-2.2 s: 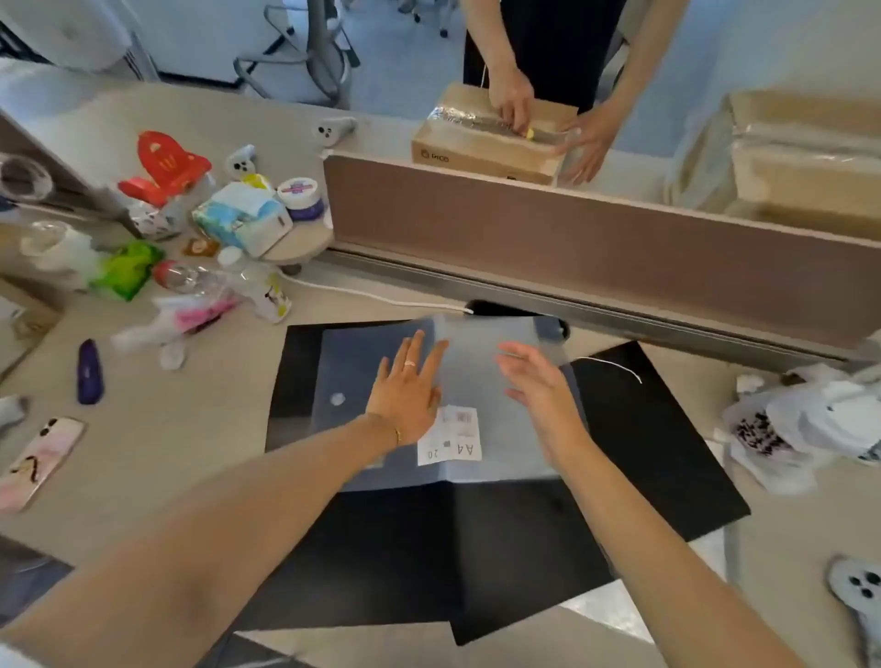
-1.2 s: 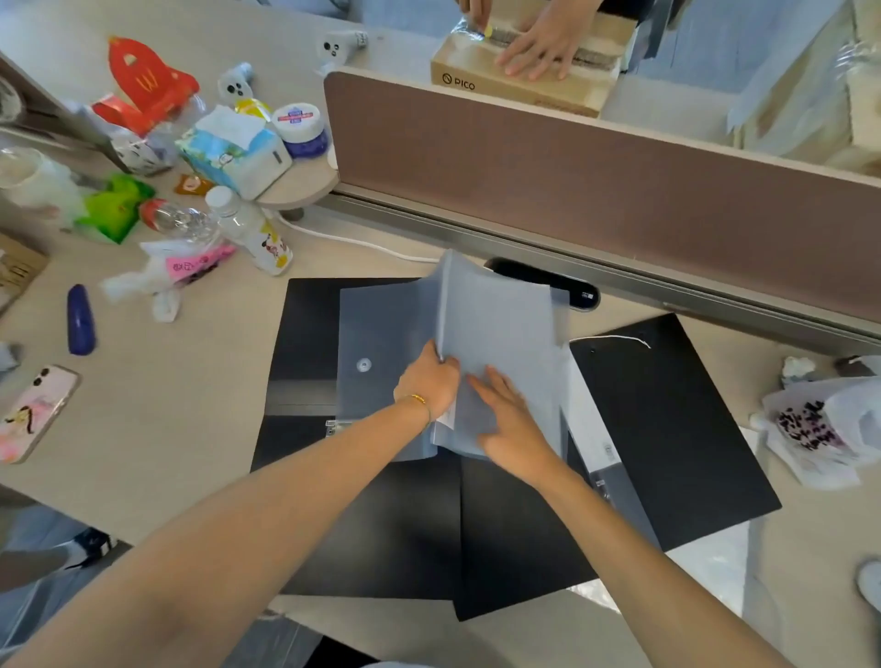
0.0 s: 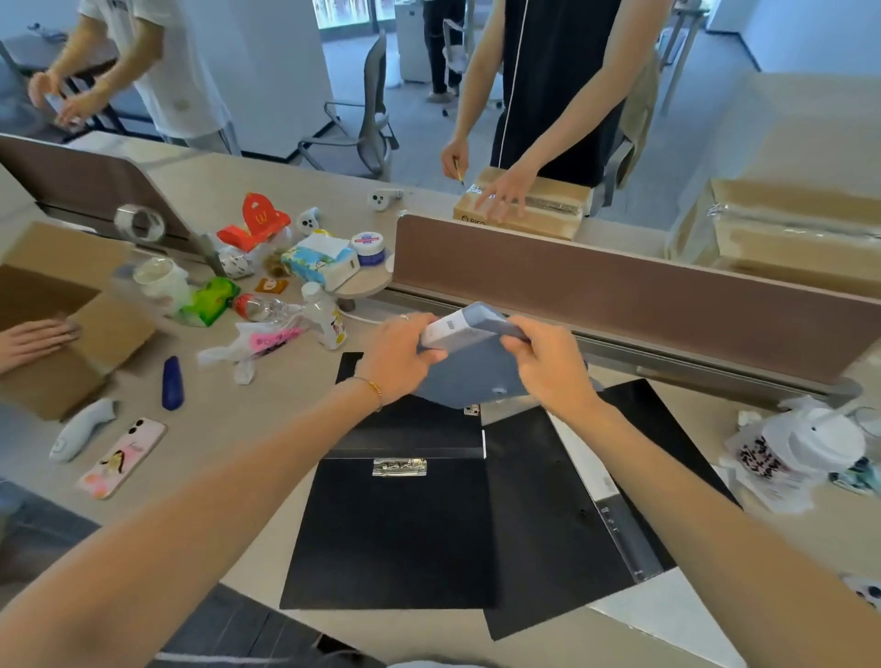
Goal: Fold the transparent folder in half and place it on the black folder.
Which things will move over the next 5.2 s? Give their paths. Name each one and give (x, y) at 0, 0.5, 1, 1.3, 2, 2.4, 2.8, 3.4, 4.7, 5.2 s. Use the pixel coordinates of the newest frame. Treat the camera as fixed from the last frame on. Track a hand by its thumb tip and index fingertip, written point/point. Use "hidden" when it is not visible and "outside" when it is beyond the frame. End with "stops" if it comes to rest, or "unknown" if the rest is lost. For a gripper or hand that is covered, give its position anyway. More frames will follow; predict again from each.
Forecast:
transparent string-tie folder: (475, 361) (474, 383) (421, 437) (412, 470) (414, 476) (411, 478) (409, 483) (421, 509) stops
left hand: (442, 350)/(439, 328) (416, 369)/(417, 348) (378, 412)/(380, 395) (374, 442)/(375, 428) (437, 515)/(439, 450) (438, 517)/(434, 456) (442, 521)/(434, 462) (448, 561)/(445, 490) (438, 585)/(439, 487) (435, 588)/(440, 486)
right hand: (509, 336)/(502, 346) (534, 416)/(523, 399) (465, 463)/(466, 450) (470, 498)/(481, 509) (487, 492)/(486, 504) (487, 479)/(489, 491) (472, 466)/(467, 476) (456, 484)/(456, 493) (454, 536)/(452, 545) (487, 502)/(480, 513)

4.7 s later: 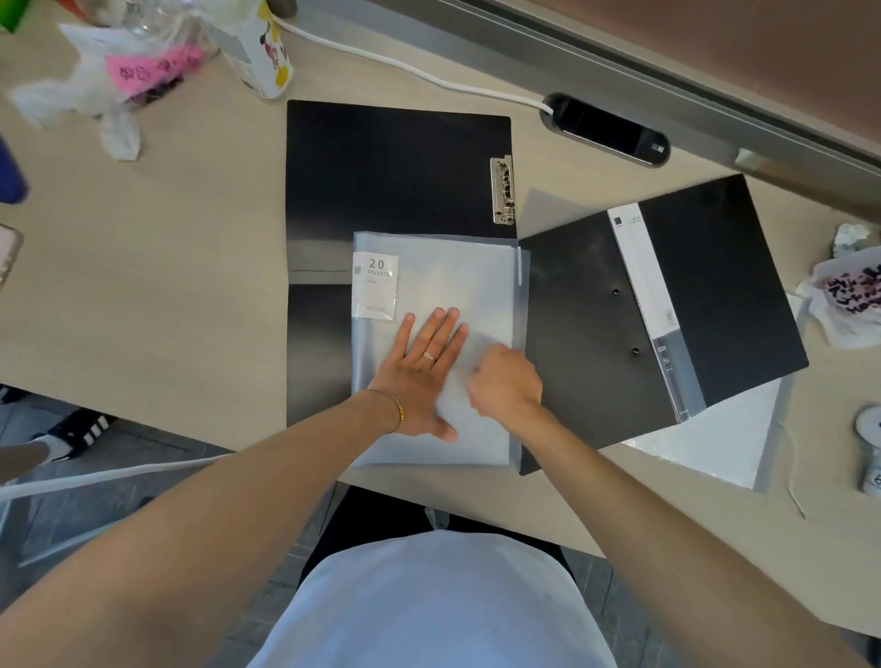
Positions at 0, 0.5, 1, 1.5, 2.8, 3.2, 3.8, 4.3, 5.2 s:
right hand: (481, 382)/(477, 388) (526, 344)/(516, 356) (494, 373)/(496, 376) (493, 329)/(497, 332) (488, 333)/(496, 332) (499, 349)/(498, 350) (498, 342)/(505, 345) (515, 348)/(512, 351) (502, 365)/(497, 363)

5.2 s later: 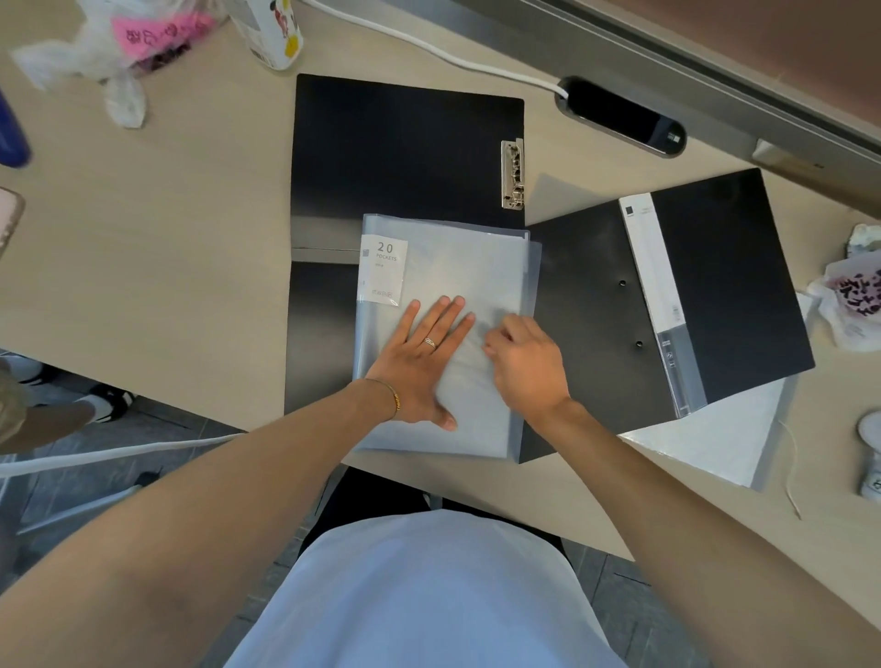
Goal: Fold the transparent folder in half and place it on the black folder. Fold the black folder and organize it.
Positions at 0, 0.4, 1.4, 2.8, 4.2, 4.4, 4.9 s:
transparent string-tie folder: (443, 337) (442, 338) (434, 345) (226, 207) (185, 196) stops
black clip folder: (339, 241) (339, 241) (339, 241) (339, 241) (527, 296) (552, 291) (593, 310)
left hand: (457, 420)/(464, 311) (457, 421)/(466, 313) (374, 322)/(359, 308) (193, 175)/(116, 117) (444, 349)/(418, 312) (498, 376)/(491, 343) (418, 292)/(397, 259)
right hand: (503, 352)/(498, 350) (509, 364)/(492, 339) (526, 345)/(525, 311) (253, 208)/(278, 157) (786, 329)/(692, 305) (646, 383)/(661, 353) (774, 332)/(779, 299)

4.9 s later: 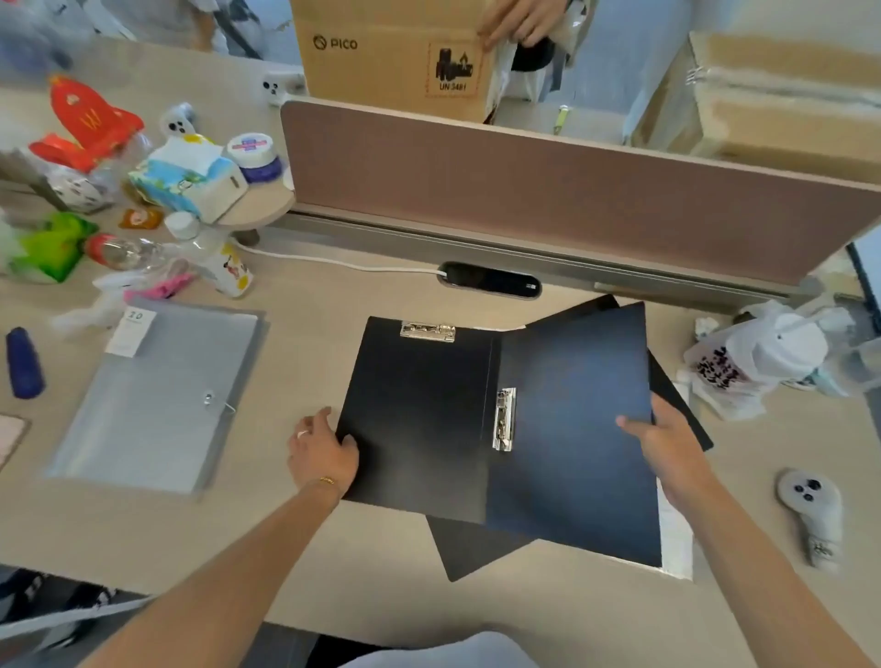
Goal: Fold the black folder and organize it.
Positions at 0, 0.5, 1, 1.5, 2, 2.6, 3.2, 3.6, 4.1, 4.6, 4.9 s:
black clip folder: (496, 427) (418, 412) (407, 412) (376, 400) (351, 321) (228, 393) (206, 404) (196, 401) (171, 389) stops
black clip folder: (668, 399) (668, 399) (668, 399) (668, 399) (668, 399) (668, 399) (668, 399) (668, 399) (668, 399) (575, 414) (583, 407)
left hand: (346, 439)/(328, 414) (322, 414)/(338, 406) (339, 438)/(340, 403) (422, 419)/(388, 359) (298, 396)/(304, 341) (103, 417)/(91, 372) (94, 414)/(79, 383) (150, 382)/(135, 356) (363, 388)/(364, 353) (491, 364)/(493, 336) (500, 350)/(500, 321)
right hand: (615, 419)/(608, 392) (461, 389)/(460, 373) (467, 399)/(480, 379) (412, 371)/(425, 366) (379, 359)/(383, 350) (291, 401)/(282, 399) (215, 410)/(247, 377) (248, 398)/(258, 355) (455, 389)/(459, 348) (631, 483)/(630, 512) (623, 489)/(619, 504)

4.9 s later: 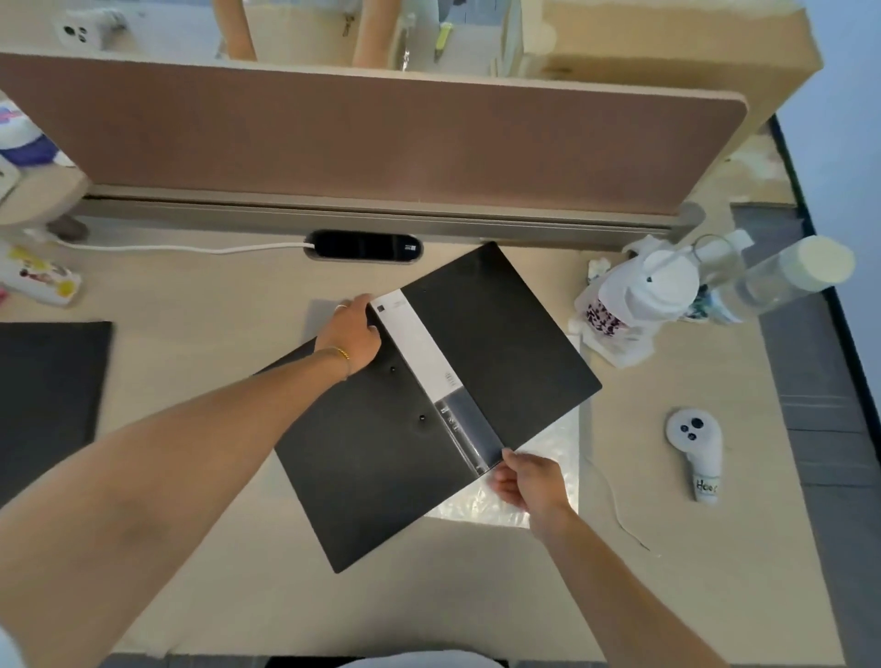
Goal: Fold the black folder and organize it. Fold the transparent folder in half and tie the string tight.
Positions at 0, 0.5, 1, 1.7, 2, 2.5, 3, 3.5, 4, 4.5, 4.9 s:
black clip folder: (435, 388) (395, 367) (313, 343) (268, 376) (205, 399) (79, 432) (66, 433) (58, 430) (13, 428) stops
transparent string-tie folder: (509, 475) (509, 475) (509, 475) (509, 475) (509, 475) (509, 475) (509, 475) (509, 475) (509, 475) (509, 475) (410, 425)
left hand: (369, 328)/(371, 295) (313, 297)/(310, 261) (249, 310)/(231, 324) (134, 382)/(130, 369) (33, 416)/(24, 387) outside outside outside (52, 378)/(24, 339) (263, 410)/(261, 373) (294, 417)/(299, 390)
right hand: (507, 457)/(501, 474) (456, 429)/(445, 421) (339, 425)/(327, 426) (345, 360)/(348, 342) (266, 378)/(262, 393) (110, 435)/(98, 419) (51, 441)/(80, 417) (71, 427)/(78, 403) (202, 395)/(199, 370) (403, 421)/(378, 391) (430, 429)/(423, 402)

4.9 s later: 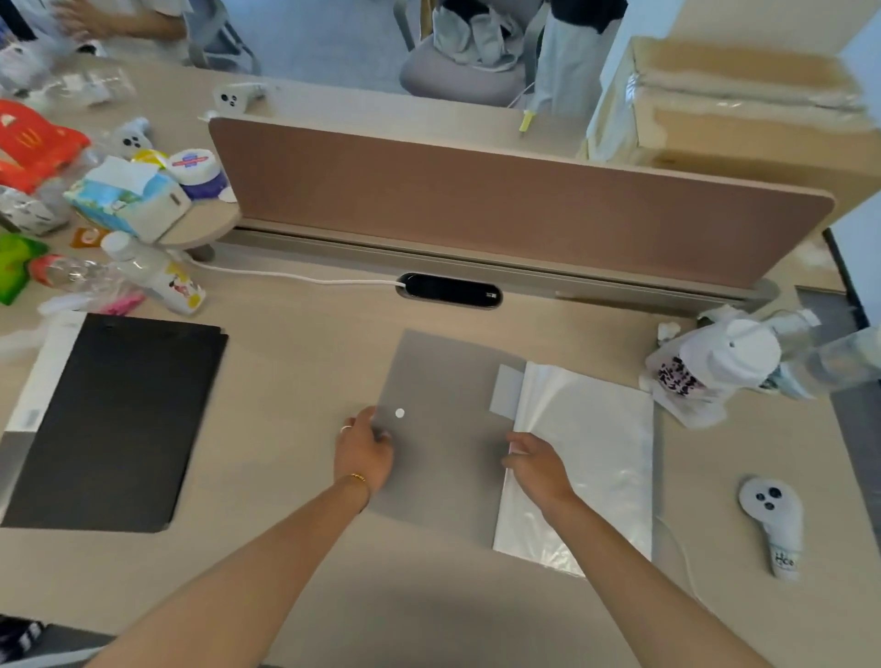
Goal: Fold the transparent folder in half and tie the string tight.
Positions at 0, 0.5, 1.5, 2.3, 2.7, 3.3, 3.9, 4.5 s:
transparent string-tie folder: (509, 455) (511, 455) (483, 448) (473, 454) (468, 454) (472, 451) (471, 454) (471, 463)
left hand: (379, 438)/(383, 413) (398, 418)/(384, 416) (476, 409)/(468, 399) (498, 476)/(485, 432) (499, 468)/(468, 421) (486, 480)/(465, 428) (476, 502)/(475, 450) (495, 503)/(493, 420)
right hand: (510, 465)/(502, 438) (513, 477)/(503, 448) (531, 384)/(503, 383) (580, 511)/(579, 508) (583, 504)/(566, 494) (591, 482)/(587, 497) (614, 469)/(607, 478) (596, 463)/(582, 474)

